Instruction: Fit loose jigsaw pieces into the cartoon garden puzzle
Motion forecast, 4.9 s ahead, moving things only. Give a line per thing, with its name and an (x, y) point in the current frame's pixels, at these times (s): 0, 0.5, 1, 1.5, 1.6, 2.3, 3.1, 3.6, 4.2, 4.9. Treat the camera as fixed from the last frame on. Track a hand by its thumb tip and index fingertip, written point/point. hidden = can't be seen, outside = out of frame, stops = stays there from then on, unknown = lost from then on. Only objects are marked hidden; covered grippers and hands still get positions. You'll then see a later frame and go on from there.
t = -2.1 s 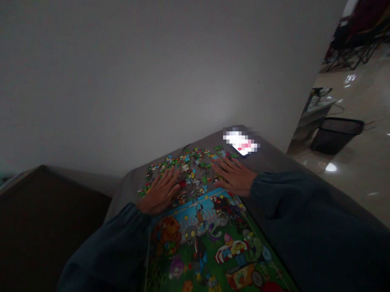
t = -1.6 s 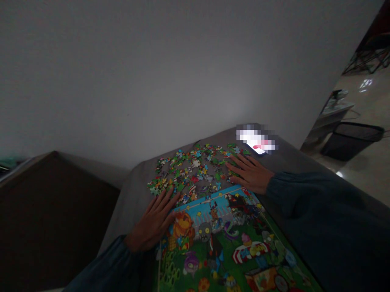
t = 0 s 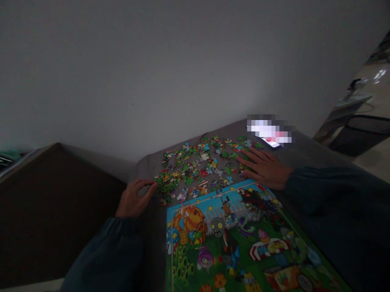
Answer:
orange jigsaw piece: hidden hidden (180, 176) (180, 177) (178, 177) (155, 182) (193, 212) (189, 212) (186, 213) (189, 216)
left hand: (159, 184)/(158, 183) (178, 170)/(176, 171) (181, 177)/(179, 172) (182, 181)/(178, 178) (181, 179)/(177, 179) (156, 182)/(156, 191) (193, 215)/(196, 231) (180, 200)/(185, 198) (183, 207)/(188, 204) (187, 209)/(193, 203)
right hand: (243, 173)/(237, 159) (242, 172)/(237, 158) (243, 172)/(237, 158) (243, 173)/(237, 159) (243, 172)/(237, 159) (199, 257)/(187, 226) (199, 217)/(195, 199) (213, 202)/(215, 205) (201, 225)/(197, 218) (196, 249)/(190, 234)

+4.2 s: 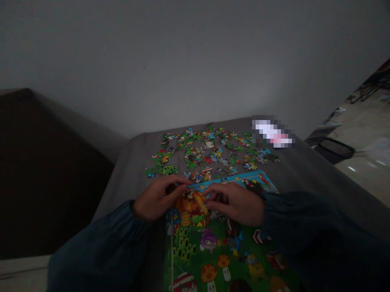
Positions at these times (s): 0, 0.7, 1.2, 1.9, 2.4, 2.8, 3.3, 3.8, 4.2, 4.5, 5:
left hand: (188, 188)/(191, 186) (189, 191)/(196, 187) (190, 191)/(195, 186) (191, 193)/(193, 190) (187, 205)/(191, 185) (185, 203)/(186, 181) stops
right hand: (206, 207)/(201, 201) (199, 231)/(192, 217) (197, 236)/(191, 221) (202, 223)/(187, 213) (201, 234)/(190, 219) (202, 221)/(195, 224) (236, 267)/(219, 283) (234, 286)/(216, 268) outside outside outside

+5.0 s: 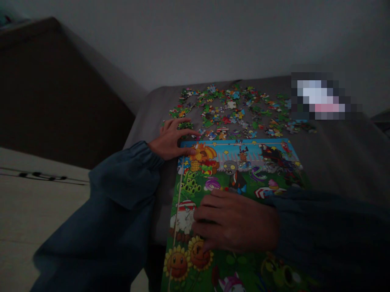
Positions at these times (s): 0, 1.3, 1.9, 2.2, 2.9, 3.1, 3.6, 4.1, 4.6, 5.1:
left hand: (196, 153)/(198, 136) (196, 153)/(197, 137) (192, 152)/(192, 125) (184, 142)/(184, 125) (219, 127)/(217, 122) (218, 121)/(212, 120) (195, 125)/(190, 123) (192, 145)/(193, 125) (183, 129)/(185, 119) (185, 127)/(185, 123)
right hand: (201, 253)/(198, 231) (203, 245)/(191, 232) (252, 143)/(243, 141) (250, 141)/(241, 138) stops

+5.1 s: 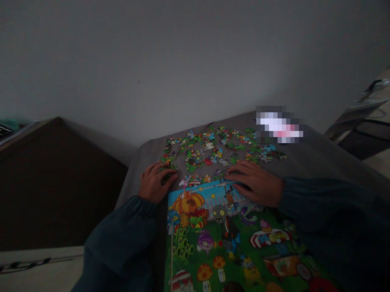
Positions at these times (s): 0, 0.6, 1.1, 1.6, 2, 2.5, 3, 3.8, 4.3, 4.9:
purple jigsaw piece: hidden (173, 177) (173, 177) (177, 180) (176, 178) (211, 195) (213, 199) (211, 199) (202, 188) (199, 186)
left hand: (175, 176)/(175, 172) (166, 185)/(164, 176) (171, 184)/(170, 176) (177, 184)/(176, 177) (179, 182)/(178, 177) (223, 198)/(212, 197) (220, 200)/(219, 214) (215, 202)/(211, 218) (203, 191)/(204, 203) (198, 188)/(199, 199)
right hand: (234, 184)/(225, 180) (234, 185)/(225, 180) (234, 185)/(224, 181) (234, 184)/(224, 180) (234, 184)/(224, 179) (221, 208)/(217, 191) (222, 198)/(214, 187) (215, 206)/(211, 199) (179, 147)/(182, 142) (182, 146)/(183, 143)

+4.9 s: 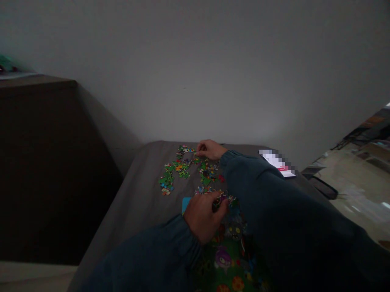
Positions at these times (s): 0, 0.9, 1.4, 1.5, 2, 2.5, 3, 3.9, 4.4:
purple jigsaw piece: (225, 198) (221, 197) (239, 213) (239, 213) (237, 217) (250, 238) (253, 235) (255, 225) (256, 216)
green jigsaw piece with purple edge: (198, 153) (237, 189) (257, 212) (259, 212) (253, 214) (250, 227) (252, 221) (246, 214) (235, 208)
left hand: (227, 199)/(224, 212) (232, 195)/(227, 202) (252, 219)/(246, 230) (253, 221)/(246, 228) (249, 221)/(245, 232) (261, 240)/(257, 264) (260, 233)/(255, 261) (255, 224)/(246, 251) (248, 217)/(239, 240)
right hand: (196, 155)/(196, 153) (240, 188)/(238, 186) (263, 216)/(258, 212) (264, 219)/(260, 214) (260, 221)/(257, 217) (255, 226)/(246, 223) (256, 221)/(248, 216) (258, 210)/(244, 205) (258, 216)/(246, 207)

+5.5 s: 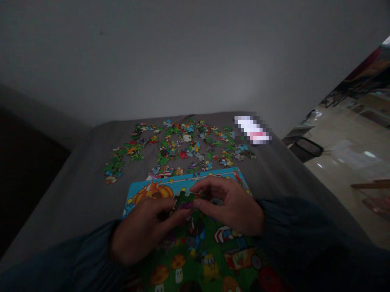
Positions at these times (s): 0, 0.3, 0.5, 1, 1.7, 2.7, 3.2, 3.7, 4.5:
purple jigsaw piece: (186, 207) (185, 209) (186, 206) (185, 208) (168, 236) (170, 238) (167, 243) stops
green jigsaw piece with purple edge: (185, 198) (183, 201) (185, 199) (186, 201) (169, 227) (171, 229) (168, 233) stops
left hand: (190, 212)/(181, 227) (189, 214)/(182, 221) (189, 211)/(181, 223) (189, 212)/(188, 213) (153, 203)/(158, 181) (159, 210)/(167, 184) stops
right hand: (194, 204)/(190, 195) (195, 206)/(189, 193) (196, 206)/(188, 194) (194, 215)/(184, 194) (193, 239)/(176, 221) (193, 270)/(175, 241) (193, 281)/(170, 249) stops

